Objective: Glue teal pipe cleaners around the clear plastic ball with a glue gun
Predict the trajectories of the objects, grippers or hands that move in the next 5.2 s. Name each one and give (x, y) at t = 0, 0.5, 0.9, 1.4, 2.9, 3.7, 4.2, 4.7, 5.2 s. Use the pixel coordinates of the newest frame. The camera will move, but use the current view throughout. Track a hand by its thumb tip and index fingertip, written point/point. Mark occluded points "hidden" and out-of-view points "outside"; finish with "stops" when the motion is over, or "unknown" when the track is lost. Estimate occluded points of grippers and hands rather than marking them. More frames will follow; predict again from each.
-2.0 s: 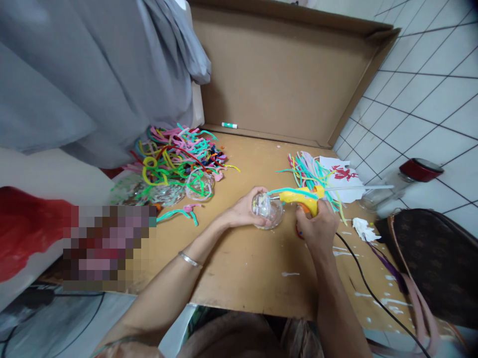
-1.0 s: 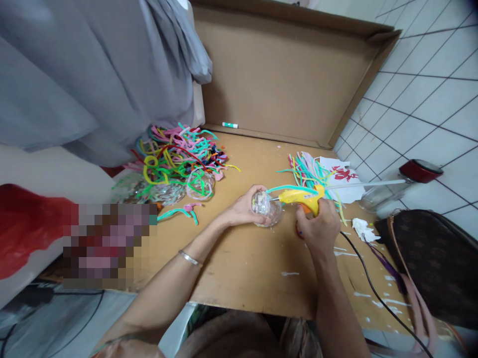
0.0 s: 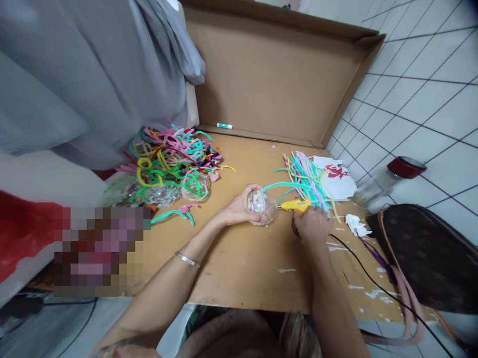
teal pipe cleaner: (283, 184) (285, 189) (289, 198) (288, 202) (284, 209) stops
right hand: (298, 211)/(308, 211) (275, 191)/(266, 188) (285, 197)/(275, 198) (280, 202)/(270, 204) (274, 211)/(264, 210) (272, 211)/(263, 211) (272, 211)/(263, 212) (273, 209)/(264, 209) (273, 208)/(264, 207)

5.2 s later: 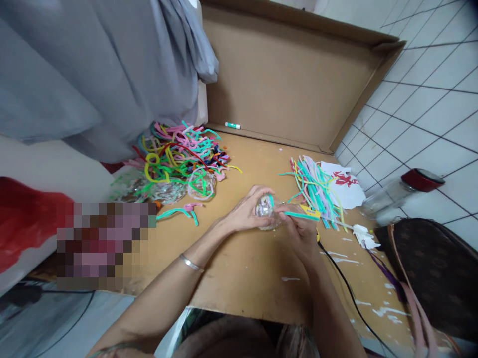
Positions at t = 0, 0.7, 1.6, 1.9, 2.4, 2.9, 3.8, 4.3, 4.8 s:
clear plastic ball: (267, 211) (267, 211) (268, 212) (267, 210) (264, 199) (260, 196) (261, 199) (264, 203) (267, 207)
yellow glue gun: (311, 212) (311, 212) (311, 212) (311, 212) (311, 212) (311, 212) (333, 197) (314, 194) (310, 200)
teal pipe cleaner: (292, 214) (291, 215) (293, 213) (290, 210) (277, 183) (275, 174) (277, 177) (280, 185) (284, 192)
left hand: (271, 221)/(275, 195) (273, 222)/(274, 201) (271, 233)/(276, 199) (271, 225)/(270, 196) (271, 214)/(261, 184) (267, 208)/(257, 180) (269, 210)/(259, 183) (271, 217)/(263, 188) (271, 221)/(266, 193)
right hand: (281, 214)/(271, 212) (282, 215)/(271, 212) (284, 212)/(275, 211) (283, 213)/(276, 203) (273, 216)/(274, 224) (290, 239)/(295, 251) (316, 202)/(330, 208) (305, 201)/(315, 203) (304, 208)/(312, 211)

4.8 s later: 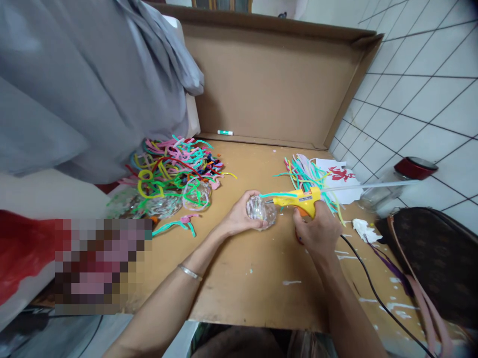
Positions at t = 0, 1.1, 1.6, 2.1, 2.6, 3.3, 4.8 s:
yellow glue gun: (300, 201) (299, 200) (299, 200) (299, 200) (299, 200) (299, 200) (307, 226)
right hand: (299, 208)/(307, 210) (298, 209)/(305, 210) (298, 209)/(305, 209) (300, 210)/(305, 211) (300, 210)/(306, 211) (301, 211)/(305, 212) (304, 233)/(315, 235)

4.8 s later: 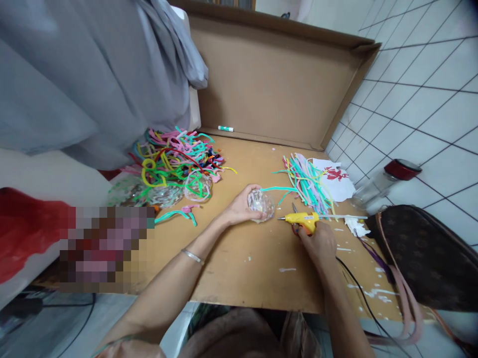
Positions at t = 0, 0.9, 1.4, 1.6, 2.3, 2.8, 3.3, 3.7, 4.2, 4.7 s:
teal pipe cleaner: (277, 188) (276, 190) (277, 199) (280, 197) (277, 201) (274, 203) (271, 207) stops
right hand: (300, 227)/(310, 229) (281, 193)/(271, 188) (274, 200)/(266, 193) (279, 196)/(269, 192) (277, 202)/(268, 198) (275, 205)/(267, 204) (270, 211)/(262, 207) stops

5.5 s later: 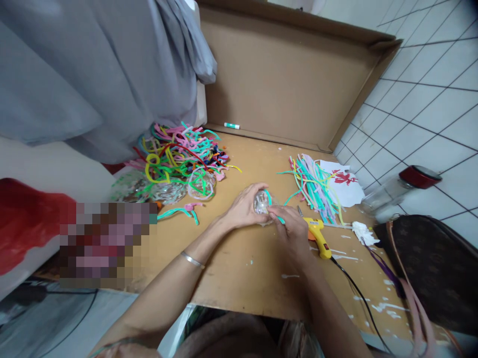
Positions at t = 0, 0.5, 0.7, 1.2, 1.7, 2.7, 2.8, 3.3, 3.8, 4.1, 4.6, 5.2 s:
yellow glue gun: (317, 233) (317, 233) (317, 233) (317, 233) (309, 225) (302, 200) stops
teal pipe cleaner: (276, 214) (277, 215) (277, 215) (279, 215) (266, 182) (272, 185) (273, 185) (277, 191) stops
left hand: (267, 217)/(268, 189) (268, 218)/(273, 198) (272, 222)/(274, 199) (269, 225)/(273, 198) (268, 210)/(258, 185) (269, 212)/(261, 186) (269, 214)/(262, 188) (271, 218)/(265, 191) stops
right hand: (273, 216)/(265, 211) (274, 216)/(265, 210) (274, 216)/(266, 210) (274, 214)/(266, 208) (300, 227)/(318, 229) (300, 205)/(312, 214) (302, 207)/(315, 218) stops

